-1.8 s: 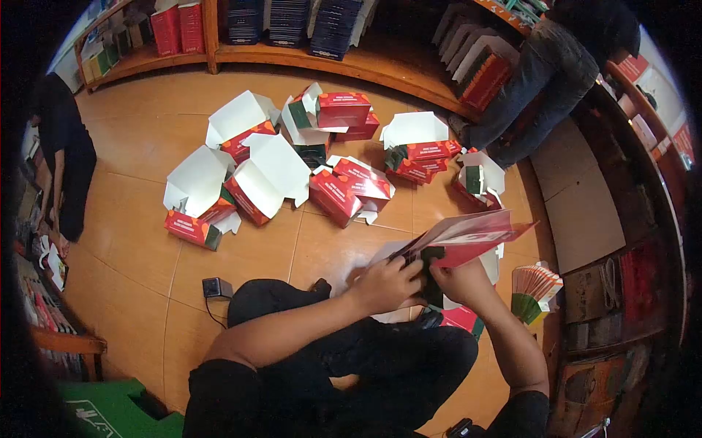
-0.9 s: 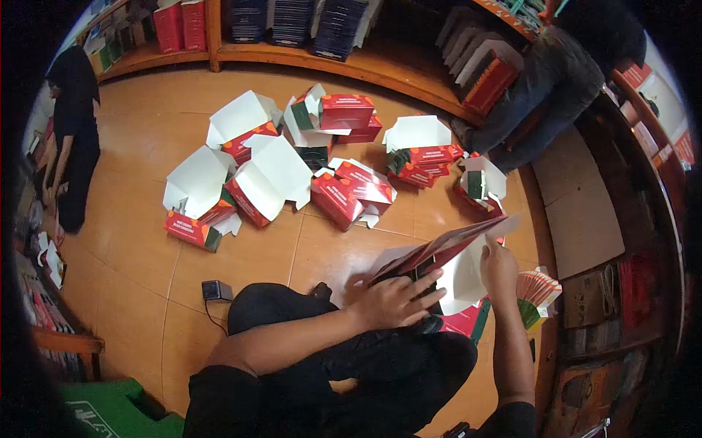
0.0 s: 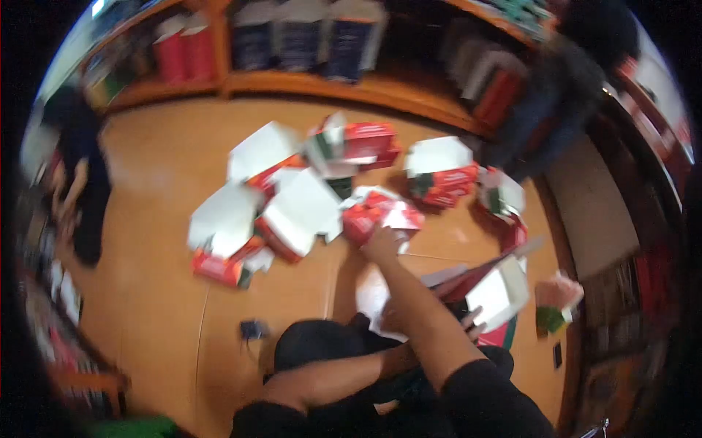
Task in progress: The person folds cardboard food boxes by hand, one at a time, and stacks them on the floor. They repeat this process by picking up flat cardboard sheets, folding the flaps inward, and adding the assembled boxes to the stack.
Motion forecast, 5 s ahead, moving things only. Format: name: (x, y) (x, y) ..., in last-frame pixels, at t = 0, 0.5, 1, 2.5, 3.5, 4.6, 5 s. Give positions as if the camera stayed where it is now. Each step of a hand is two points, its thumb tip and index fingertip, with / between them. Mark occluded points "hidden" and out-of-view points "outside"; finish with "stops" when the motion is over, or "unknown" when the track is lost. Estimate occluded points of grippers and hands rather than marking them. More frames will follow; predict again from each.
tall stack of nested red food boxes: (466, 296) (490, 295) hidden (480, 298) (470, 294) (464, 298) (467, 301)
red and green food box: (367, 220) (357, 199) (533, 276) (507, 282) (500, 284) hidden hidden
red and green food box: (297, 216) (297, 216) (297, 216) (297, 216) (297, 216) (294, 214) (261, 217)
left hand: (467, 343)/(483, 323) (466, 342)/(488, 326) (472, 342)/(484, 330) (470, 336)/(468, 319) (472, 338)/(473, 312) (430, 415)/(440, 406) (432, 402)/(443, 393)
right hand: (370, 238)/(383, 225) (382, 203)/(379, 215) (551, 347)/(552, 354) (480, 307)/(484, 304) (516, 270)/(521, 255) (281, 248)/(291, 235) (256, 265)/(256, 246)

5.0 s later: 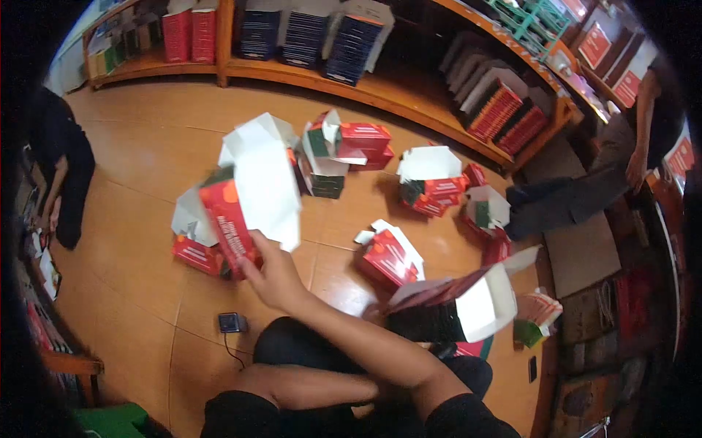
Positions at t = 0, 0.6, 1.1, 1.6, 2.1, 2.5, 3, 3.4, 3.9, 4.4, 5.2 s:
tall stack of nested red food boxes: (450, 310) (449, 308) (448, 312) (448, 307) (455, 301) (465, 304) (475, 297) (465, 297) (452, 300) (444, 311) (467, 285)
red and green food box: (250, 208) (536, 291) (490, 288) (491, 293) (487, 295) (492, 292) hidden hidden hidden hidden hidden
short stack of nested red food boxes: (391, 257) (391, 257) (391, 257) (391, 257) (391, 257) (391, 257) (391, 257) (391, 257) (391, 257) (391, 257) (369, 246)
left hand: (410, 408)/(422, 399) (456, 348)/(465, 332) (461, 346)/(460, 338) (457, 348)/(458, 340) (458, 342)/(454, 316) (458, 344)/(453, 313) (460, 334)/(458, 307) (475, 279)/(451, 271) (434, 284)/(427, 284) (436, 299)/(419, 303) (380, 275)/(386, 247)
right hand: (243, 258)/(244, 238) (525, 332)/(528, 324) (504, 323)/(504, 316) (479, 346)/(484, 341) (479, 311)/(481, 314) (470, 314)/(476, 316) (514, 272)/(511, 282) (513, 279)/(507, 287) (497, 298)/(493, 299) (476, 308)/(478, 308) (499, 308)/(491, 306)

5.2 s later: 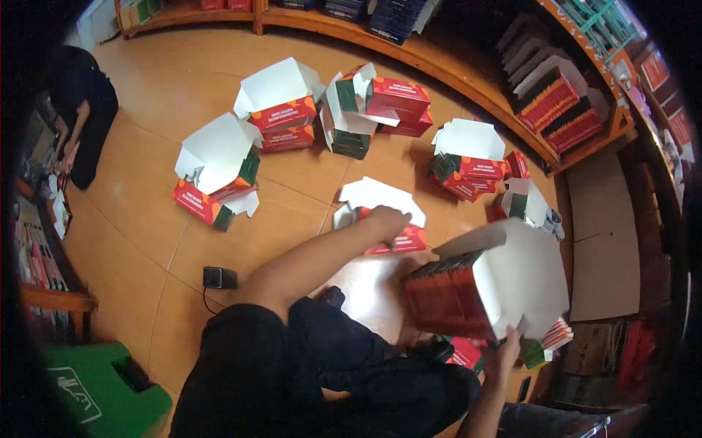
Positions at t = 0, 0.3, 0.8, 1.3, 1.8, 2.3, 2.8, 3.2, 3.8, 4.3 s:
tall stack of nested red food boxes: (483, 290) (493, 225) (501, 218) stops
short stack of nested red food boxes: (384, 219) (353, 235) (421, 294) (430, 300) (444, 300) (457, 312) (452, 316) (445, 313) (444, 307) (438, 315)
left hand: (389, 254)/(403, 223) (355, 271)/(356, 267) (387, 314)/(391, 310) (397, 286)/(405, 275) (391, 281)/(390, 280) (393, 318)/(392, 313) (394, 318)/(393, 314) (387, 308)/(393, 305) (387, 313)/(392, 309) (387, 313)/(394, 301)
right hand: (511, 327)/(503, 320) (525, 265)/(515, 261) (390, 298)/(388, 292) (392, 310)/(390, 301) (400, 299)/(401, 293) (423, 300)/(418, 302) (418, 303)/(420, 304) (392, 314)/(399, 316) (401, 310)/(399, 310) (401, 305)/(405, 309)

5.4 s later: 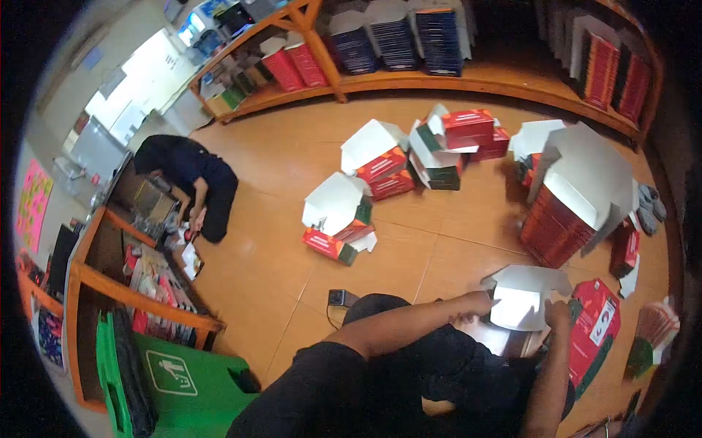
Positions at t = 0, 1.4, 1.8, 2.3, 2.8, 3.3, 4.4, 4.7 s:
short stack of nested red food boxes: (520, 300) (530, 293) (529, 291) (557, 290) (537, 277) (532, 273) (534, 285) (535, 288)
red and green food box: hidden (479, 268) (432, 216) (478, 253) (495, 268) hidden hidden hidden
left hand: (500, 299)/(484, 309) (498, 345)/(502, 340) (436, 237)/(409, 229) (479, 299)/(481, 296) (488, 314)/(494, 308) (495, 304)/(501, 299) (489, 312)/(493, 310) (491, 318)/(491, 317)
right hand: (546, 300)/(553, 311) (526, 288)/(528, 290) (496, 318)/(508, 301) (540, 323)/(539, 312) (519, 313)/(516, 309) (519, 310)/(515, 300) (528, 316)/(527, 315) (529, 317)/(527, 315)

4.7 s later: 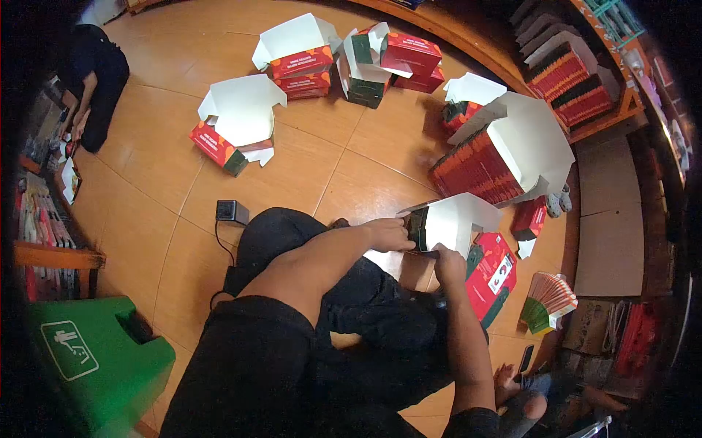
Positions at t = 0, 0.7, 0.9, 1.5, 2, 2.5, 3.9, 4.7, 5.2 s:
short stack of nested red food boxes: (450, 227) (448, 229) (448, 232) (449, 234) (454, 254) (449, 255) (481, 258) (445, 234) (445, 234)
red and green food box: hidden hidden hidden hidden hidden hidden (405, 194) (385, 215) (387, 214)
left hand: (400, 249)/(400, 248) (397, 251)/(401, 251) (396, 249)/(402, 251) (402, 252)/(404, 251) (404, 258)/(403, 255) (399, 251)/(398, 244) (386, 217)/(385, 214) (380, 227)/(380, 221) (379, 225)/(379, 224)
right hand: (440, 254)/(437, 252) (441, 257)/(439, 254) (440, 257)/(438, 254) (437, 261)/(432, 255) (422, 237)/(426, 240) (416, 240)/(421, 240) (483, 242)/(480, 241) (411, 232)/(415, 231) (408, 237)/(409, 235)

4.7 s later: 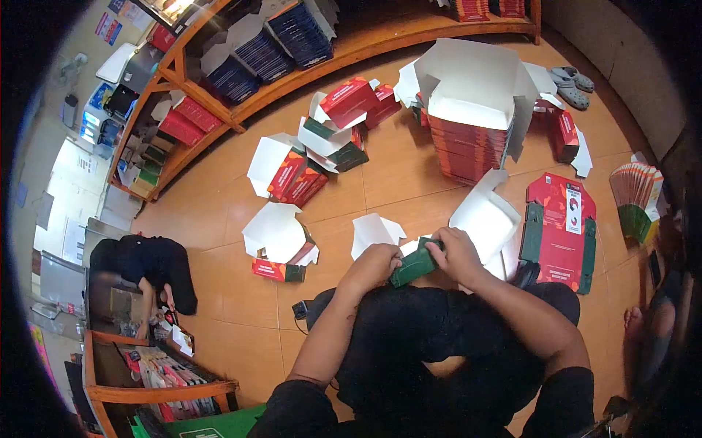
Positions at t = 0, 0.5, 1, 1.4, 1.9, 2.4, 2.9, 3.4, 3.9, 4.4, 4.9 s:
short stack of nested red food boxes: (485, 219) (485, 219) (485, 219) (485, 219) (485, 219) (485, 219) (477, 234) (468, 249) (458, 244) (484, 238) (484, 237)
red and green food box: (397, 252) (394, 251) (401, 252) (412, 254) (406, 263) (432, 243) (514, 207) (497, 227) (495, 209) (489, 229) (485, 229)
left hand: (399, 263)/(399, 258) (394, 263)/(396, 262) (399, 276)/(399, 272) (394, 304)/(402, 284) (376, 301)/(355, 287) (389, 253)/(381, 236) (445, 235)/(440, 209) (472, 261)/(473, 252) (461, 263)/(462, 261) (463, 274)/(462, 271) (464, 270)/(465, 269)
right hand: (427, 251)/(433, 246) (422, 258)/(425, 254) (415, 277)/(420, 274) (409, 298)/(410, 291) (394, 329)/(385, 313) (485, 201)/(466, 205) (524, 188)/(530, 179) (501, 210)/(499, 201) (504, 199)/(508, 186) (501, 205)/(505, 194) (486, 222)/(497, 204)

